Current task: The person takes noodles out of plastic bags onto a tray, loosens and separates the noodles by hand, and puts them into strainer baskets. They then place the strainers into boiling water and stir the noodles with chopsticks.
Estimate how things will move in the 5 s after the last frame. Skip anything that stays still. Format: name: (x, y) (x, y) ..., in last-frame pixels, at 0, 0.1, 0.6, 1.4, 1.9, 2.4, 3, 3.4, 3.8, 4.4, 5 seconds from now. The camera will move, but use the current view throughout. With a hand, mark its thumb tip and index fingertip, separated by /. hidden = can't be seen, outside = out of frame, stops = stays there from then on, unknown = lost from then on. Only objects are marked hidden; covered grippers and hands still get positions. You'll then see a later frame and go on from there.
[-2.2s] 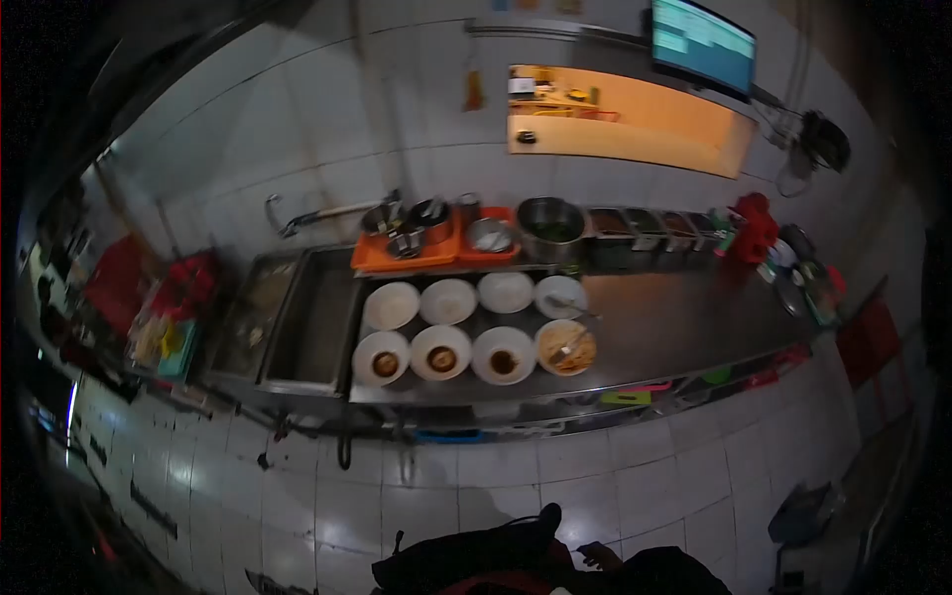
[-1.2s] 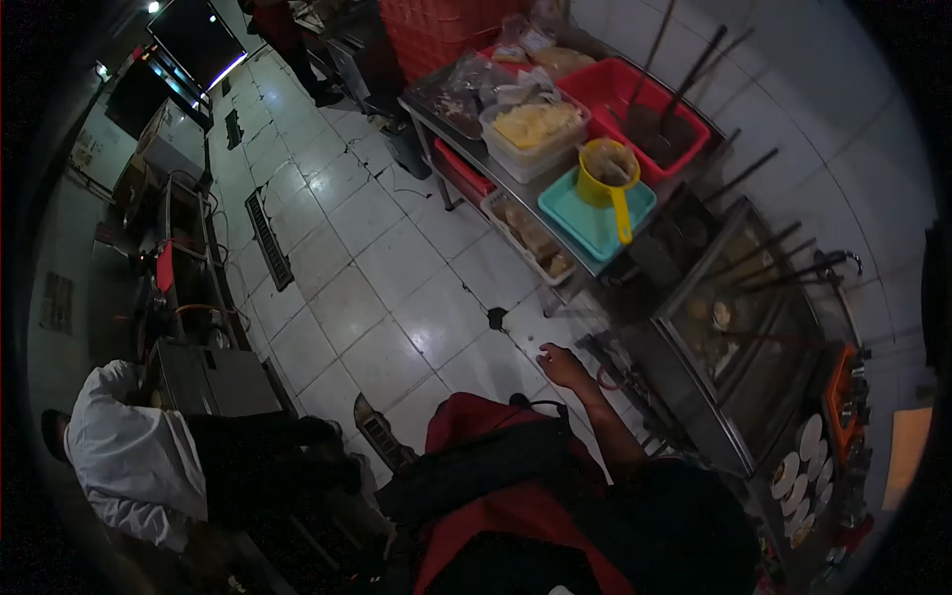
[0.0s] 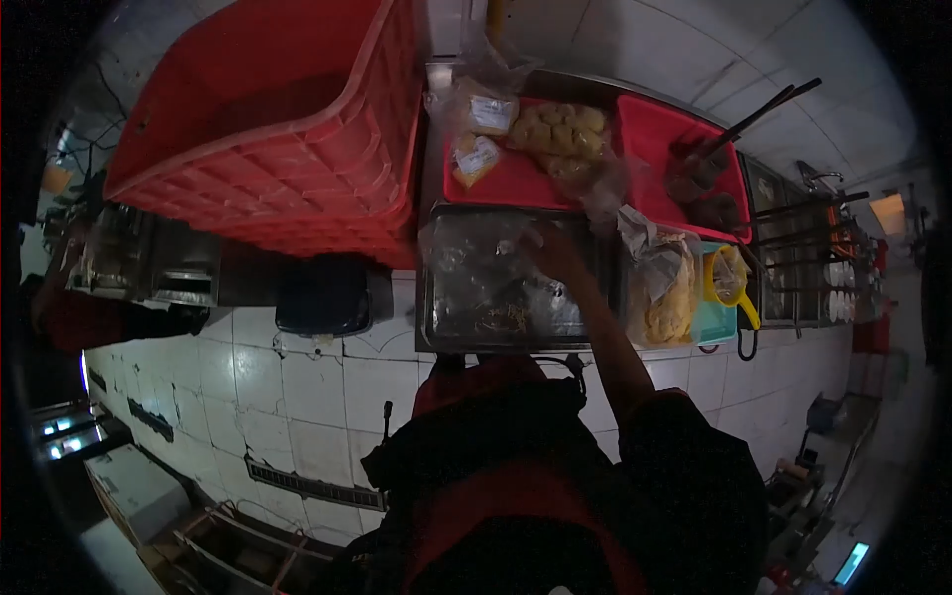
empty clear plastic bag: (483, 256) (483, 256) (483, 256) (495, 265) (420, 263) (312, 387) hidden hidden hidden hidden hidden
bag of round yellow food pieces: (561, 128) (561, 128) (553, 122) (671, 183) (661, 192) stops
bag of thick pale noodles: (580, 176) (580, 176) (580, 176) (580, 176) (580, 176) (580, 176) (580, 176) (572, 154) (578, 145) (505, 261) (473, 272)
left hand: (374, 434)/(380, 433) (344, 390)/(341, 385) (339, 379)/(325, 371) (490, 279)/(474, 226) (408, 265)/(388, 247) (329, 385)/(316, 398) (313, 351)/(329, 348) (332, 386)/(329, 382) (324, 356)/(317, 346) (490, 267)/(475, 217) (454, 268)/(454, 238)
right hand: (526, 226)/(544, 198) (554, 186)/(570, 167) (588, 107)/(590, 102) (682, 139)/(692, 141) (587, 201)/(589, 200) (536, 289)/(535, 282) (544, 304)/(544, 280) (597, 168)/(608, 153) (590, 124)/(593, 122) (508, 180)/(504, 176) (573, 301)/(577, 285)

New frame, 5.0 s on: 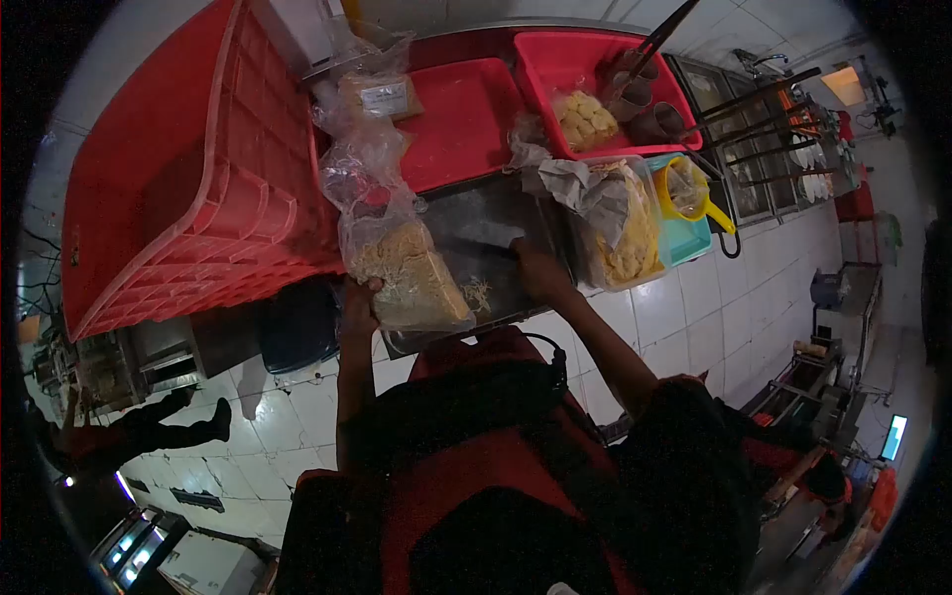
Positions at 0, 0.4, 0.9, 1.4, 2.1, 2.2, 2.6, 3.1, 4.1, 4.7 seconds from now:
bag of thick pale noodles: (405, 271) (421, 273) (457, 274) (458, 291) (437, 133) (447, 144) (455, 148) stops
black-handled knife: (483, 248) (494, 229) (511, 200) stops
portion of noodles: hidden hidden hidden (472, 232) (481, 254) (478, 254) (462, 266) (414, 290) (406, 283) (411, 280)
portion of noodles: hidden hidden hidden (449, 227) (449, 227) (449, 227) (449, 227) (459, 221) (474, 213) (469, 220)
left hand: (378, 280)/(372, 247) (395, 268)/(384, 256) (441, 265)/(443, 258) (431, 264)/(440, 267) (430, 113)/(424, 136) (454, 145)/(437, 151) (451, 248)/(459, 246) (404, 271)/(414, 266) (391, 278)/(396, 263) (388, 269)/(389, 260)
right hand: (517, 265)/(518, 246) (542, 222)/(556, 195) (469, 257)/(463, 260) (505, 264)/(483, 258) (478, 257)/(492, 239) (479, 260)/(495, 243) (461, 275)/(464, 247) (464, 226)/(459, 200) (477, 220)/(479, 205) (419, 268)/(422, 264)

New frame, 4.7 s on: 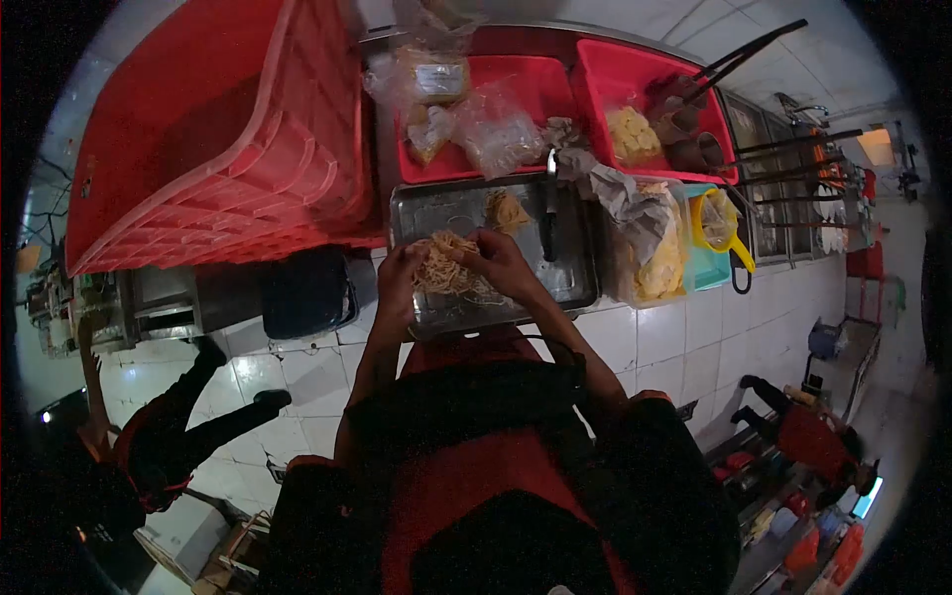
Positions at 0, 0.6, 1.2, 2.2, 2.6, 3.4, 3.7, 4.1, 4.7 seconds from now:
portion of noodles: (445, 263) (449, 274) (442, 263) (466, 263) (466, 244) (501, 251) (502, 252) (502, 252) (477, 246)
bunch of long-handled strainers: (776, 196) (776, 196) (776, 196) (776, 196) (776, 196) (776, 175) (774, 157) (771, 142) (781, 131)
left hand: (422, 248)/(423, 239) (425, 260)/(434, 247) (426, 249)/(425, 238) (443, 260)/(439, 247) (476, 257)/(459, 239) (519, 301)/(500, 289) (545, 335)/(529, 324) (538, 359)/(524, 350) (467, 253)/(444, 242)
right hand: (457, 253)/(458, 249) (467, 257)/(465, 243) (464, 263)/(469, 245) (606, 279)/(600, 254) (819, 245)/(819, 244) (806, 148)/(807, 152) (802, 127)/(802, 130) (803, 112)/(801, 112) (856, 236)/(855, 221)

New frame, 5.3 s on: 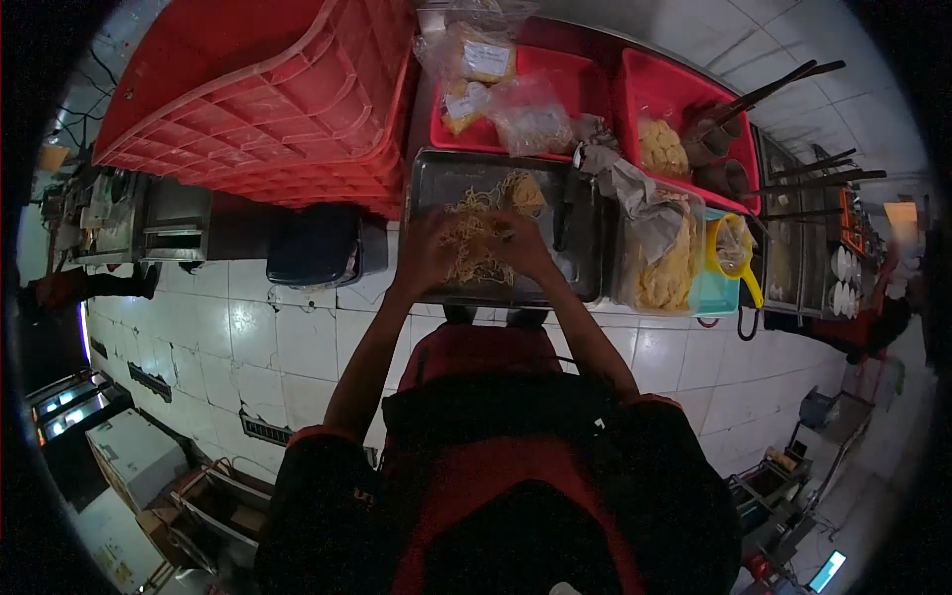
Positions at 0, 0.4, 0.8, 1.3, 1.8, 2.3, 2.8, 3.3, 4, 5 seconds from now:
portion of noodles: (525, 192) (515, 186) (545, 210) (520, 225) (495, 168) (508, 210) stops
left hand: (452, 241)/(453, 213) (474, 246)/(476, 223) (477, 218)/(472, 207) (517, 205)/(520, 199) (490, 160)/(483, 148) (503, 205)/(505, 184) (498, 201)/(499, 186) (503, 204)/(499, 190) (497, 192)/(498, 183) (499, 185)/(506, 190)
right hand: (488, 237)/(488, 205) (514, 191)/(526, 174) (552, 202)/(553, 202) (540, 217)/(537, 209) (474, 244)/(472, 232) (526, 228)/(527, 207) (519, 230)/(525, 210) (535, 203)/(534, 190) (532, 204)/(527, 188) (506, 217)/(514, 189)

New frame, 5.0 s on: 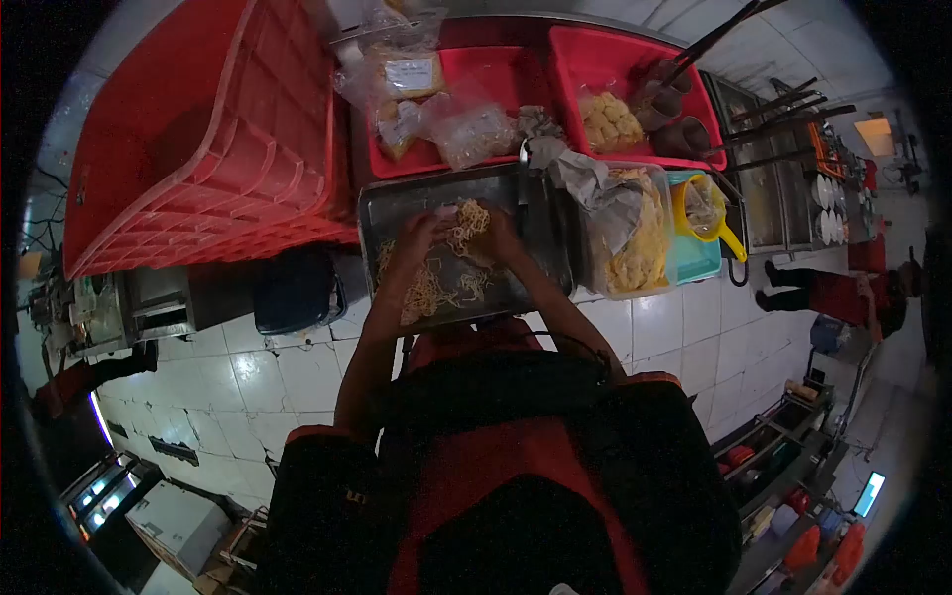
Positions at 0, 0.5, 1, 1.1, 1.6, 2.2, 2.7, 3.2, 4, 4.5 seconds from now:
portion of noodles: (415, 289) (442, 276) (447, 254) (453, 248) (439, 257) (484, 231) (464, 233) (567, 177) hidden hidden
portion of noodles: (466, 226) (724, 111) (660, 112) (657, 114) (650, 106) (652, 104) stops
left hand: (444, 209)/(454, 209) (400, 225)/(408, 222) (415, 265)/(406, 248) (425, 275)/(412, 251) (431, 295)/(413, 259) (437, 268)/(420, 229) (413, 264)/(407, 245) (400, 224)/(409, 215) (378, 276)/(385, 270) (381, 265)/(385, 261)
right hand: (463, 233)/(465, 202) (746, 108)/(732, 88) (666, 89)/(672, 88) (667, 96)/(672, 99) (662, 113)/(657, 103) (661, 90)/(658, 90) (484, 258)/(474, 223) (521, 199)/(517, 175) (680, 67)/(697, 75) (740, 61)/(740, 64)

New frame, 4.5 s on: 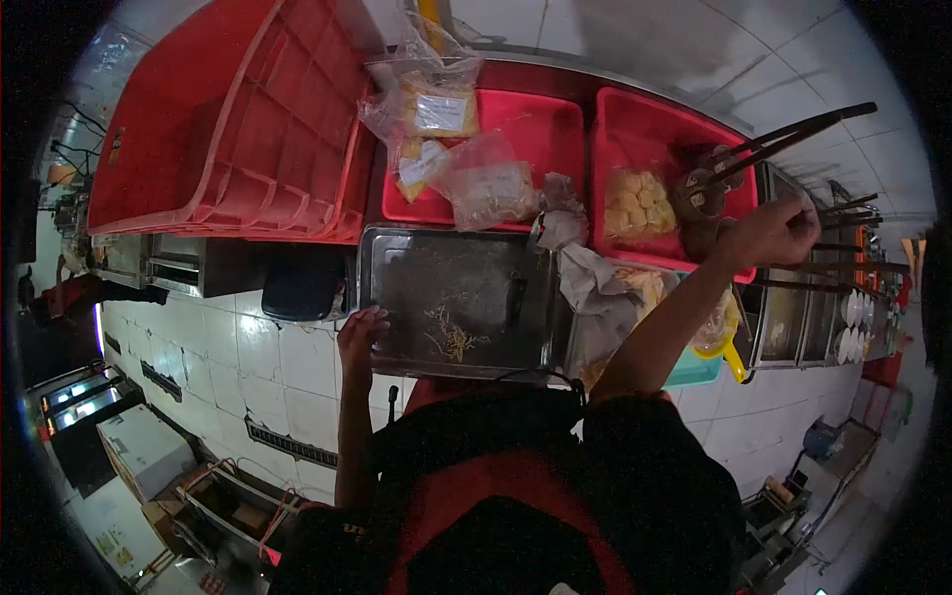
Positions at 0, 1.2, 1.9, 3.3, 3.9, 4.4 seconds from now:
crumpled grey paper sheet: (597, 295) (597, 295) (558, 227) (519, 312) stops
labelled bag of thin yellow noodles: (437, 110) (412, 300) (419, 306) (446, 313) (451, 313) (429, 328)
left hand: (367, 310)/(374, 304) (418, 292)/(440, 275) (385, 288)/(384, 265) (420, 317)/(432, 308) (418, 323)/(434, 312) (404, 312)/(421, 315)
right hand: (798, 190)/(797, 192) (422, 209)/(436, 161) (503, 257)/(531, 222) (452, 337)/(454, 326) (472, 305)/(466, 302) (438, 321)/(434, 321)

